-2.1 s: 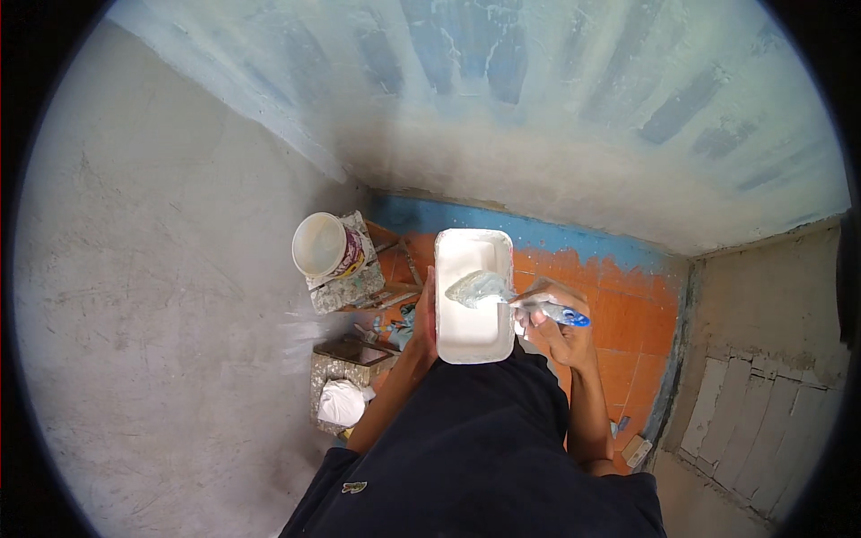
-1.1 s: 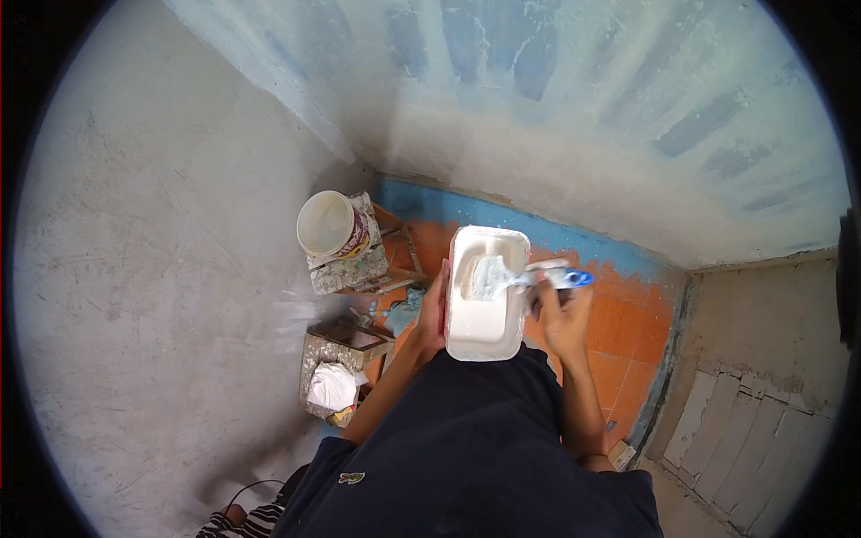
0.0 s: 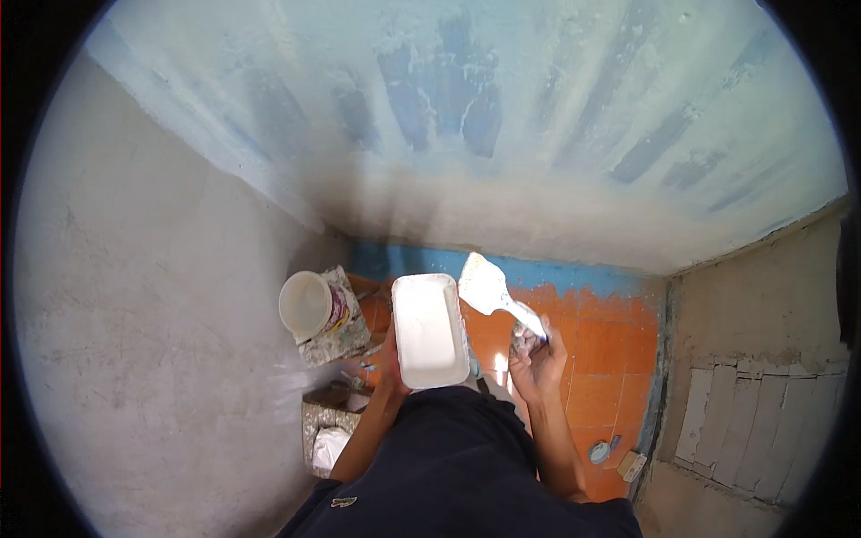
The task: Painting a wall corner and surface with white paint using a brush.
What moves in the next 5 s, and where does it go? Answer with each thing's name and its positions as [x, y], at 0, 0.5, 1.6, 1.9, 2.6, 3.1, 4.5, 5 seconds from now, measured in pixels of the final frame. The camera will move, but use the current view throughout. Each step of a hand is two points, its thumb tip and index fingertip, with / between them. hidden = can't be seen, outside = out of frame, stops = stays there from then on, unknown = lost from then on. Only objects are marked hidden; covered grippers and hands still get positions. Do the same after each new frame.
white rectangular paint tray: [430, 331] [389, 274] [351, 244] [345, 240] [361, 243] [357, 233] stops
paintbrush with blue-tipped handle: [503, 299] [497, 212] [470, 117] [476, 148] [474, 176] [483, 31] [498, 120] [492, 162]
left hand: [400, 313]/[443, 304] [362, 249]/[407, 240] [318, 240]/[364, 224] [312, 240]/[359, 223] [328, 239]/[368, 225] [323, 228]/[366, 215] [319, 232]/[360, 218] [326, 231]/[369, 218]
right hand: [551, 316]/[525, 308] [490, 250]/[483, 236] [469, 144]/[471, 113] [475, 171]/[481, 146] [473, 189]/[478, 173] [476, 63]/[481, 31] [498, 140]/[507, 123] [487, 186]/[493, 164]

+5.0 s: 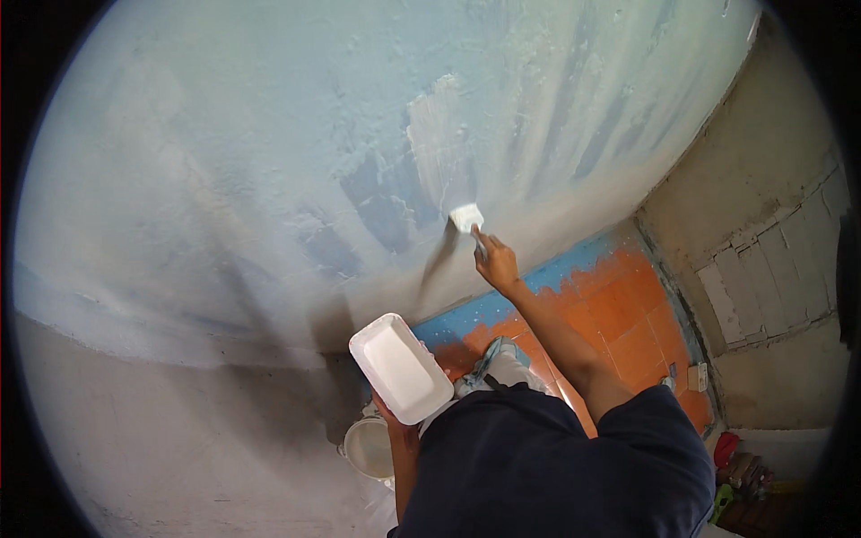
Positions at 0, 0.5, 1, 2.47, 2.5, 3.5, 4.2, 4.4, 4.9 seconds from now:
white rectangular paint tray: [401, 369] [401, 365] [393, 375] [404, 367] [401, 368] [409, 364] [412, 355] [413, 354] [404, 358]
paintbrush with blue-tipped handle: [472, 227] [476, 146] [470, 260] [473, 240] [470, 244] [451, 217] [439, 146] [468, 243] [424, 130]
left hand: [373, 384]/[397, 344] [368, 382]/[391, 347] [363, 392]/[389, 348] [370, 376]/[396, 347] [368, 376]/[395, 347] [369, 364]/[405, 334] [373, 356]/[406, 328] [371, 355]/[402, 330] [364, 358]/[401, 330]
right hand: [479, 252]/[475, 229] [492, 191]/[483, 162] [476, 276]/[472, 260] [476, 254]/[472, 234] [476, 262]/[471, 243] [460, 244]/[455, 216] [447, 182]/[443, 139] [473, 259]/[470, 236] [432, 168]/[429, 118]

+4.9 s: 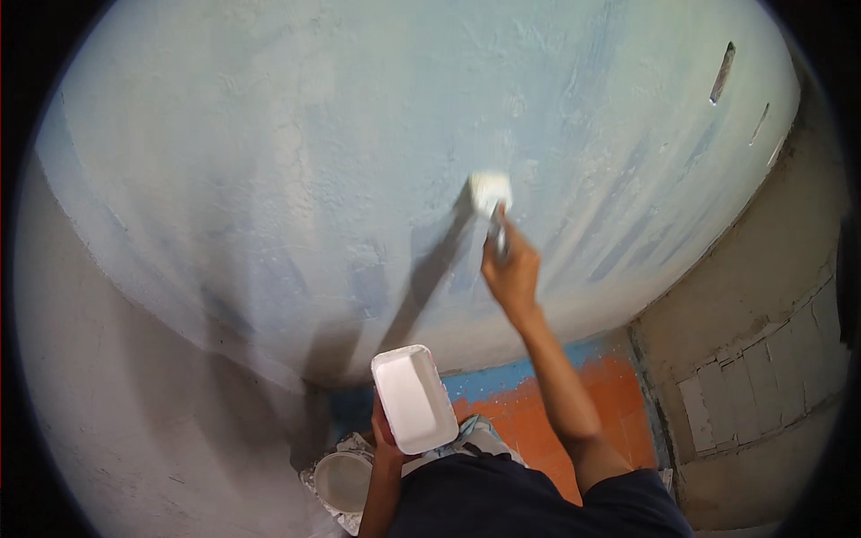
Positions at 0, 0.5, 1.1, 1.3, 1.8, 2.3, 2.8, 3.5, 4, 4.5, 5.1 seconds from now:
white rectangular paint tray: [414, 399] [404, 404] [403, 408] [399, 408] [407, 409] [402, 419] [405, 403] [413, 414] [416, 406] [425, 398] [411, 398]
paintbrush with blue-tipped handle: [496, 208] [478, 259] [467, 322] [486, 213] [465, 336] [469, 258] [463, 333] [459, 354] [447, 291] [508, 235] [498, 234]
left hand: [378, 390]/[417, 374] [369, 397]/[404, 378] [372, 404]/[403, 380] [366, 411]/[395, 384] [374, 423]/[410, 391] [367, 421]/[399, 388] [373, 407]/[407, 375] [384, 425]/[412, 389] [404, 421]/[417, 380] [399, 411]/[422, 374] [377, 397]/[407, 374]
right hand: [492, 242]/[505, 200] [483, 276]/[481, 254] [467, 335]/[469, 320] [494, 242]/[490, 214] [467, 341]/[470, 323] [464, 275]/[471, 275] [459, 336]/[457, 346] [451, 348]/[447, 361] [449, 309]/[447, 307] [505, 249]/[495, 276] [507, 245]/[492, 271]

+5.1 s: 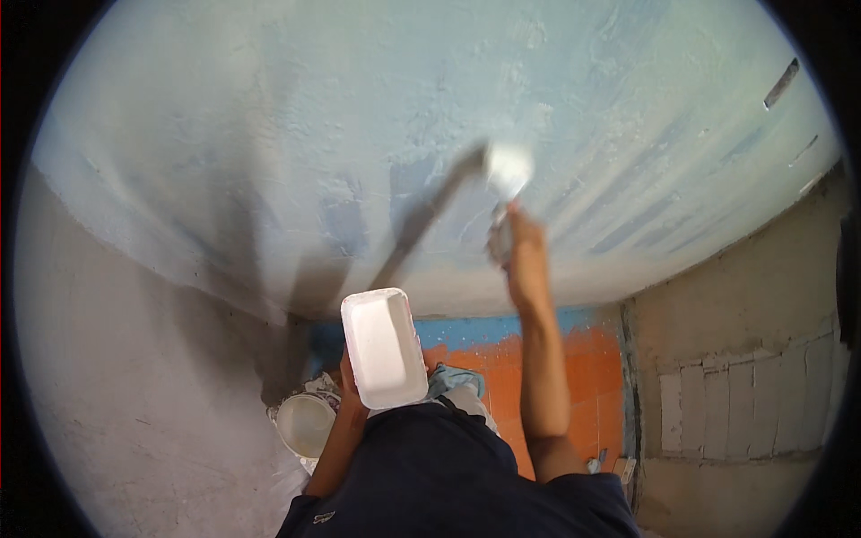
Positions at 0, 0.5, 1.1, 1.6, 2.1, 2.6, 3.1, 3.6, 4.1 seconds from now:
white rectangular paint tray: [385, 348] [393, 343] [380, 351] [388, 352] [390, 341] [388, 331] [385, 346] [376, 348] [370, 345]
paintbrush with blue-tipped handle: [509, 188] [482, 312] [492, 247] [591, 172] [509, 273] [623, 76] [544, 180] [484, 231] [565, 64]
left hand: [349, 343]/[386, 321] [354, 328]/[397, 312] [341, 344]/[397, 319] [349, 341]/[397, 323] [356, 333]/[398, 316] [352, 324]/[391, 307] [340, 332]/[374, 318] [330, 338]/[362, 320] [331, 340]/[369, 321]
right hand: [516, 202]/[494, 228] [485, 300]/[477, 312] [491, 258]/[482, 276] [593, 188]/[570, 207] [510, 274]/[502, 287] [615, 121]/[633, 68] [551, 200]/[550, 179] [477, 258]/[489, 226] [555, 123]/[563, 72]

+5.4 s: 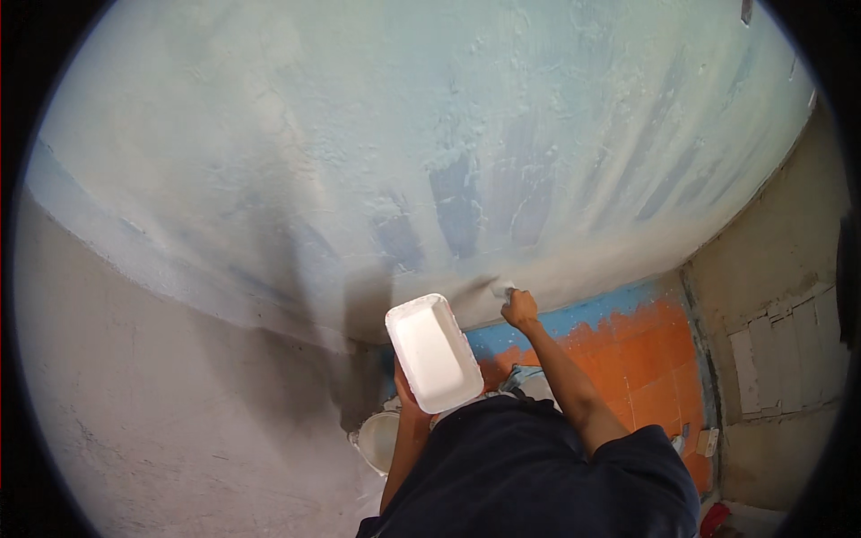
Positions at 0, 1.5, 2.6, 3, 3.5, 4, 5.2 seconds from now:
white rectangular paint tray: [435, 354] [442, 351] [440, 359] [434, 365] [444, 356] hidden [435, 374]
paintbrush with blue-tipped handle: [507, 293] [507, 84] [513, 239] [531, 174] [525, 231] [580, 86] [534, 239]
right hand: [506, 305]/[506, 289] [508, 137]/[511, 82] [514, 264]/[514, 232] [546, 194]/[549, 176] [525, 254]/[526, 229] [598, 121]/[586, 90] [533, 257]/[538, 230]

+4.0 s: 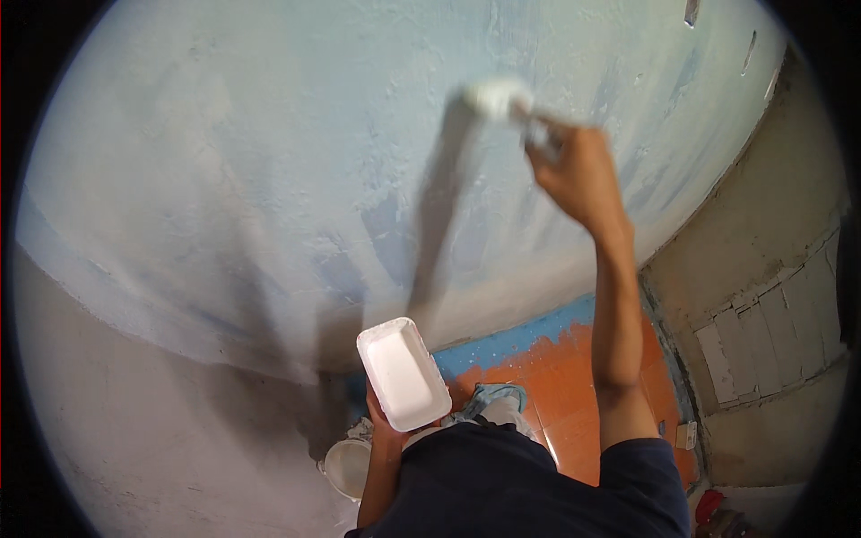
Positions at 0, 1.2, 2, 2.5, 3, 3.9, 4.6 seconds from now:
white rectangular paint tray: hidden [393, 397] [414, 375] [383, 391] [397, 381] [400, 370] [388, 384]
paintbrush with blue-tipped handle: [515, 109] [483, 260] [496, 41] [460, 287] [451, 110] [470, 88] [473, 304]
right hand: [533, 143]/[521, 112] [483, 278]/[487, 251] [512, 97]/[510, 66] [462, 305]/[461, 281] [478, 150]/[465, 120] [492, 111]/[481, 78] [471, 313]/[476, 300]

